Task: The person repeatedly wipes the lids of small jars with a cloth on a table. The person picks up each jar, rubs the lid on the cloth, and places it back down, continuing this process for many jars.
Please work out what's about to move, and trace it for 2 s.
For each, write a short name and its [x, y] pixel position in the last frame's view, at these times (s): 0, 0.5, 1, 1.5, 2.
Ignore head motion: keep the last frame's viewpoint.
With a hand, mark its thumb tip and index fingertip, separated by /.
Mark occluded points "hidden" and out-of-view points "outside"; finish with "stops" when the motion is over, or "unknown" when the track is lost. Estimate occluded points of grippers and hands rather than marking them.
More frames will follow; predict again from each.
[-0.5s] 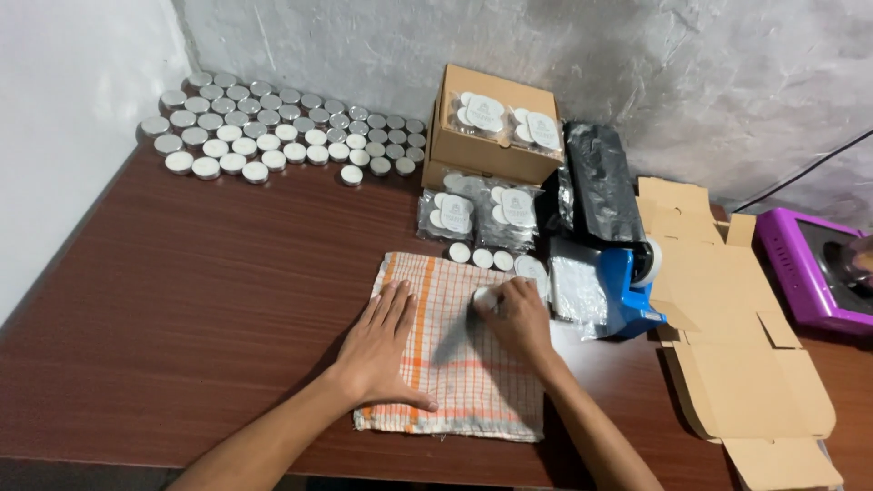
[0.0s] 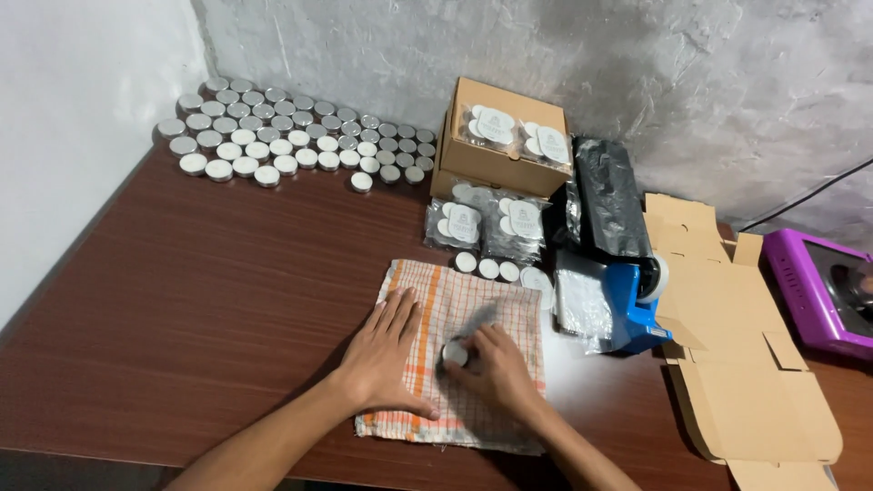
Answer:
small round silver tin with a white top: [454, 353] [469, 339] [497, 308] [465, 344] [455, 363]
right hand: [449, 366]/[462, 356] [461, 344]/[474, 336] [489, 313]/[510, 307] [466, 350]/[471, 352] [447, 377]/[462, 362]

